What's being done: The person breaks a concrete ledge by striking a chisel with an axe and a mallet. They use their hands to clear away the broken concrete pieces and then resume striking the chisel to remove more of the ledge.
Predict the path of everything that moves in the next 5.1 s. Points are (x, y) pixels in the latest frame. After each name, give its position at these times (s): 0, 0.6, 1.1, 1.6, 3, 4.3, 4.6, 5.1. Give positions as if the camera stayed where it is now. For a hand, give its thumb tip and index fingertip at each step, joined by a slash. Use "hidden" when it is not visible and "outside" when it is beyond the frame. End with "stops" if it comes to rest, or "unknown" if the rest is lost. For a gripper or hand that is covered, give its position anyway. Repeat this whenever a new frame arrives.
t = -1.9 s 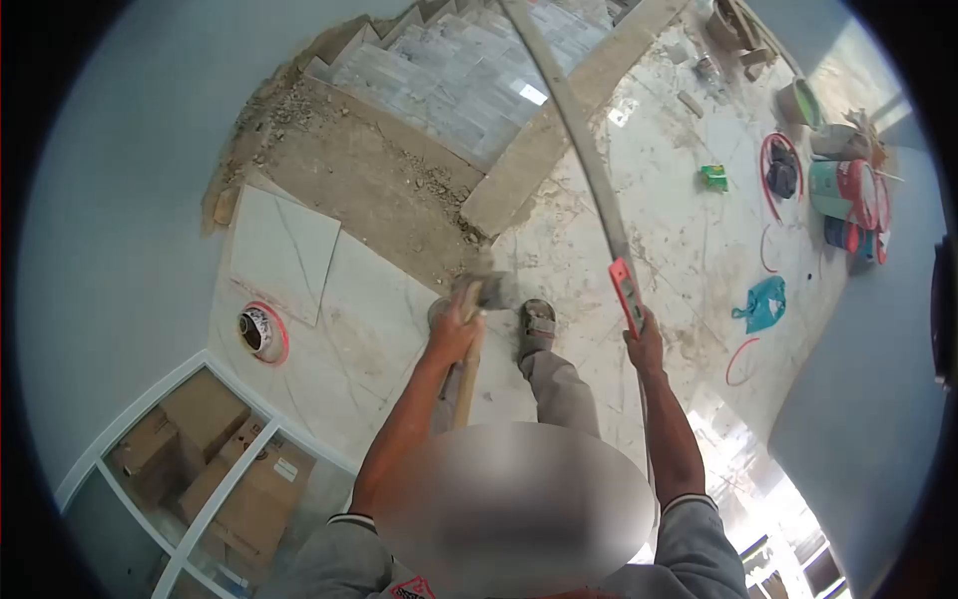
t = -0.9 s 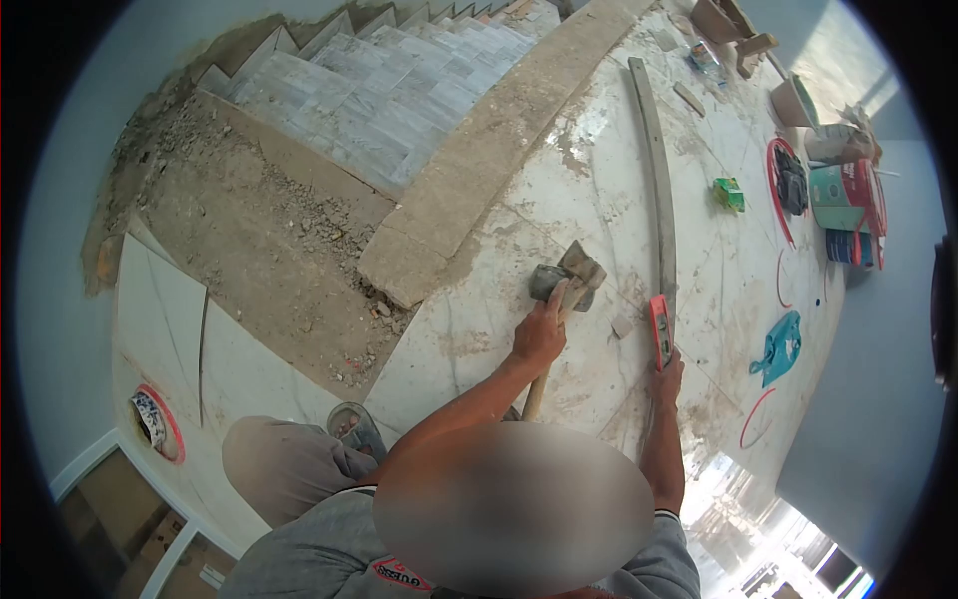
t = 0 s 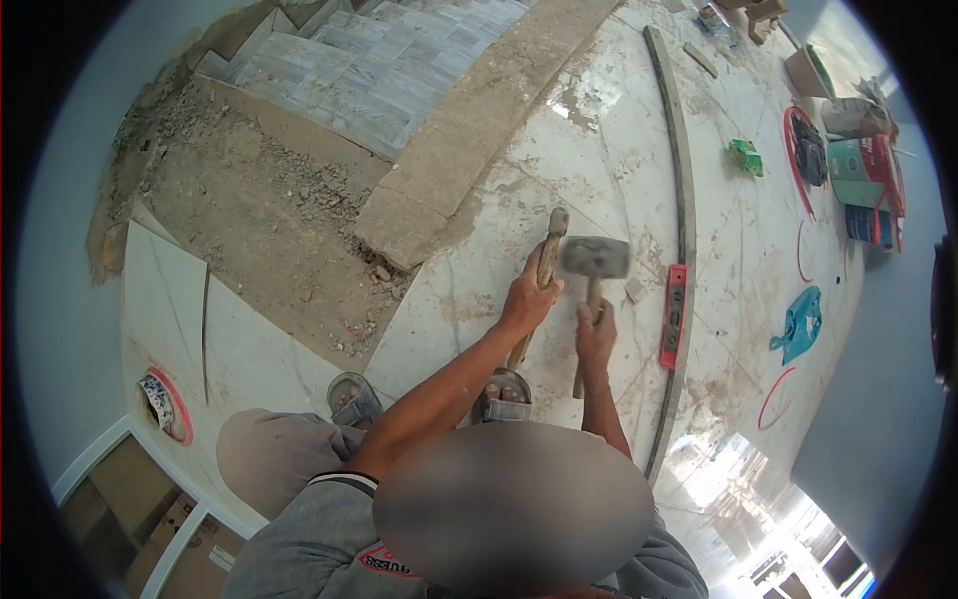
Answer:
wooden-handled axe: (546, 267) (568, 284) (538, 318) (538, 318) (554, 294) (333, 276) (375, 249) (333, 246)
rubber mallet: (596, 262) (639, 308) (620, 297) (424, 343) (487, 522) stops
steel chisel: (495, 374) (495, 374) (443, 252) (429, 303) (289, 250) (311, 265) (314, 270) (327, 255)
left hand: (562, 284)/(545, 244) (571, 312)/(564, 276) (485, 231)/(488, 225) (461, 266)/(472, 266) (342, 225)/(344, 232) (374, 235)/(363, 232) stops
right hand: (584, 305)/(593, 300) (622, 333)/(627, 335) (605, 318)/(615, 303) (493, 324)/(507, 303) (531, 309)/(571, 288) (384, 366)/(386, 306) (418, 286)/(427, 250) (395, 281)/(410, 241)

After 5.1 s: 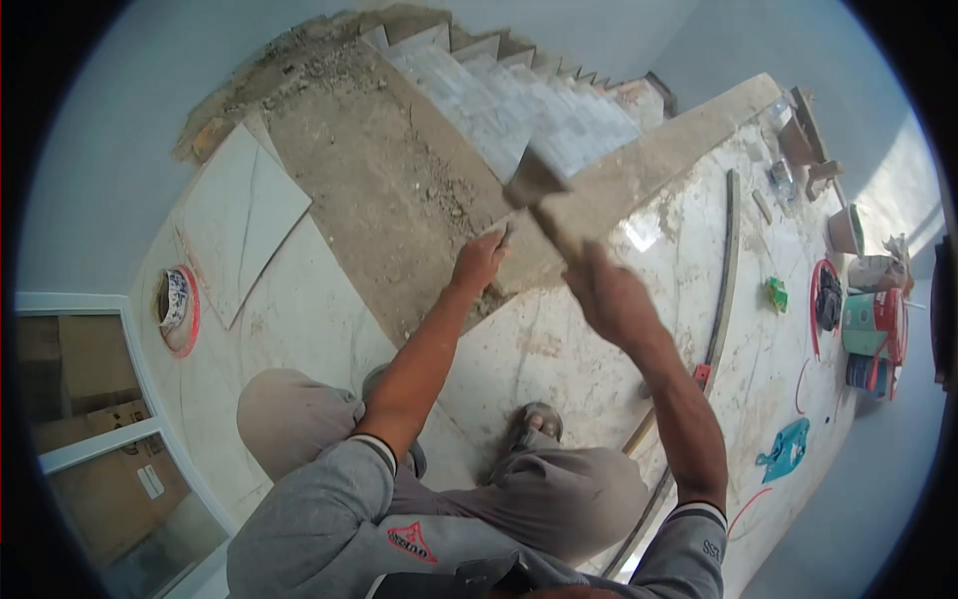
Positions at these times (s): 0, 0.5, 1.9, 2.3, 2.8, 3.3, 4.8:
wooden-handled axe: (554, 228) (606, 207) (624, 242) (678, 258) (618, 330) (803, 295) (581, 265)
steel chisel: (504, 238) (503, 239) (507, 241) (455, 230) (524, 243) (531, 246) (530, 253)
left hand: (505, 248)/(497, 245) (504, 251)/(498, 244) (509, 249)/(504, 245) (466, 238)/(465, 238) (524, 261)/(523, 255) stops
right hand: (572, 273)/(590, 253) (587, 260)/(611, 238) (583, 281)/(596, 268) (639, 300)/(651, 287) (603, 362)/(611, 348) (710, 295)/(704, 278) (597, 308)/(610, 298)

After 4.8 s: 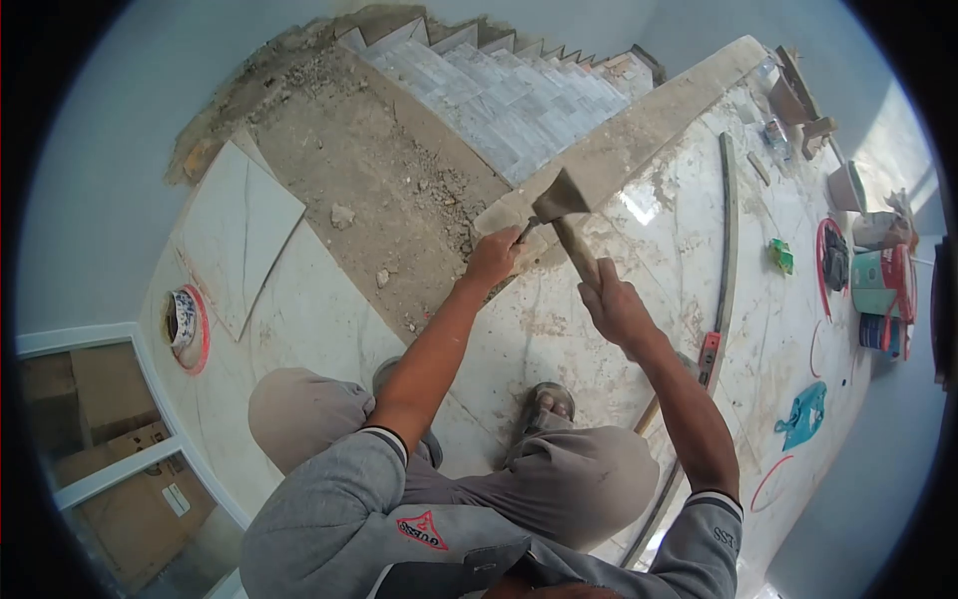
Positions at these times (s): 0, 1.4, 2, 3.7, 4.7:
wooden-handled axe: (572, 240) (598, 239) (596, 289) (649, 188) (617, 204)
steel chisel: (524, 234) (522, 236) (456, 198) (518, 199) (523, 201)
left hand: (522, 241)/(517, 236) (518, 249)/(513, 243) (475, 209)/(477, 210) (516, 211)/(514, 205) (518, 212)/(515, 206)
right hand: (593, 282)/(605, 271) (596, 292)/(605, 290) (590, 325)/(596, 311) (610, 236)/(617, 212) (589, 249)/(603, 230)

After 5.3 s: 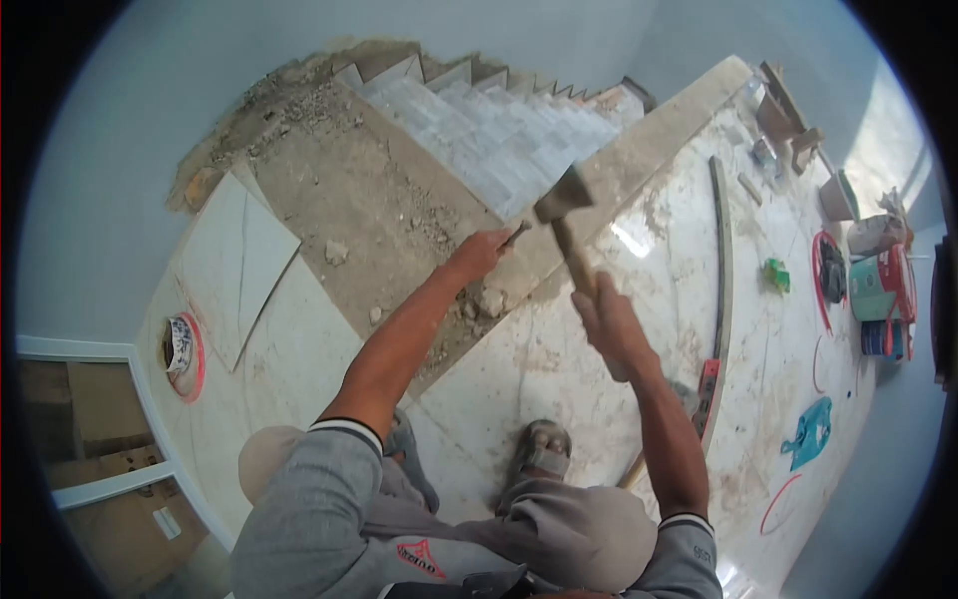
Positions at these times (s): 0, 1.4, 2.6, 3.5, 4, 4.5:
wooden-handled axe: (570, 244) (578, 277) (609, 393) (602, 397) (589, 368) (622, 386)
steel chisel: (512, 238) (511, 238) (471, 234) (391, 219) (357, 238) (441, 199)
large concrete chunk: hidden (506, 281) (498, 277) (423, 249) (397, 252) (490, 235)
left hand: (508, 234)/(508, 228) (505, 250)/(504, 244) (483, 258)/(469, 246) (406, 229)/(398, 226) (379, 246)/(362, 245) (459, 223)/(449, 216)
right hand: (578, 296)/(592, 291) (574, 328)/(583, 329) (598, 422)/(599, 424) (593, 423)/(595, 425) (580, 395)/(583, 395) (608, 410)/(607, 412)

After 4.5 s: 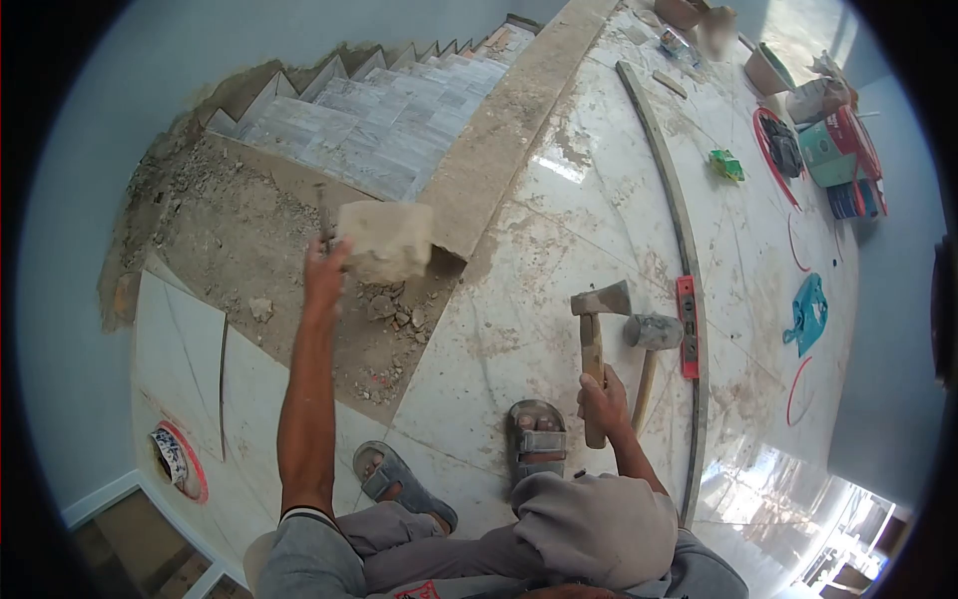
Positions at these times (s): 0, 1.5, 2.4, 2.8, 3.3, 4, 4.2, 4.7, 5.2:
wooden-handled axe: (591, 344) (567, 354) (559, 340) (555, 331) (470, 163) (459, 128) (708, 57) (690, 42) (682, 52)
steel chisel: (323, 222) (439, 326) (398, 167) (409, 181) (423, 192) stops
large concrete chunk: (385, 241) (610, 231) stops
left hand: (350, 240)/(341, 235) (424, 331)/(423, 319) (411, 181)/(406, 182) (421, 197)/(408, 190) (432, 207)/(421, 199) (432, 200)/(420, 195) (430, 204)/(419, 200) stops
right hand: (584, 376)/(585, 376) (560, 387)/(565, 386) (556, 378)/(562, 366) (555, 371)/(561, 354) (492, 220)/(506, 199) (493, 203)/(516, 190) (601, 122)/(572, 136) (586, 105)/(566, 97) (561, 115)/(563, 110)

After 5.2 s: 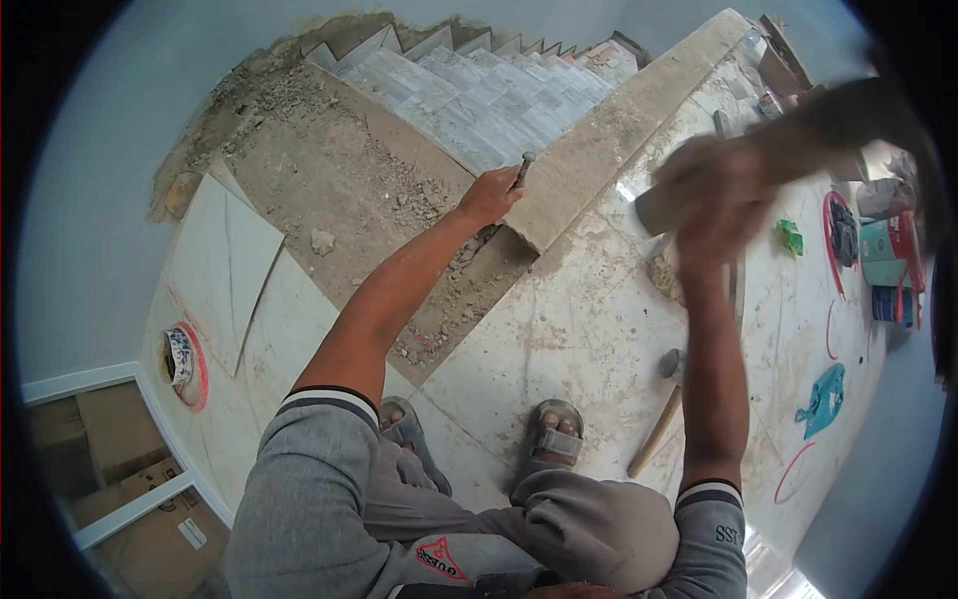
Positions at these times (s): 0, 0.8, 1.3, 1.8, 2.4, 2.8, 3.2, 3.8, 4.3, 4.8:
wooden-handled axe: (801, 142) (629, 130) (662, 258) (788, 210) (610, 193) (772, 188) (675, 256) (628, 216) (637, 220) (629, 215)
steel chisel: (521, 175) (511, 173) (522, 174) (541, 196) (540, 197) (520, 200) (558, 193) (564, 203) stops
left hand: (526, 192)/(516, 186) (517, 195)/(510, 187) (532, 194)/(523, 190) (546, 213)/(536, 203) (544, 214)/(534, 202) (521, 220)/(512, 210) (563, 215)/(551, 205) (568, 226)/(556, 215) stops
right hand: (704, 158)/(700, 152) (632, 204)/(647, 206) (641, 308)/(649, 288) (739, 241)/(739, 200) (617, 248)/(628, 245) (725, 254)/(724, 233) (658, 298)/(664, 284) (637, 275)/(653, 258) stops

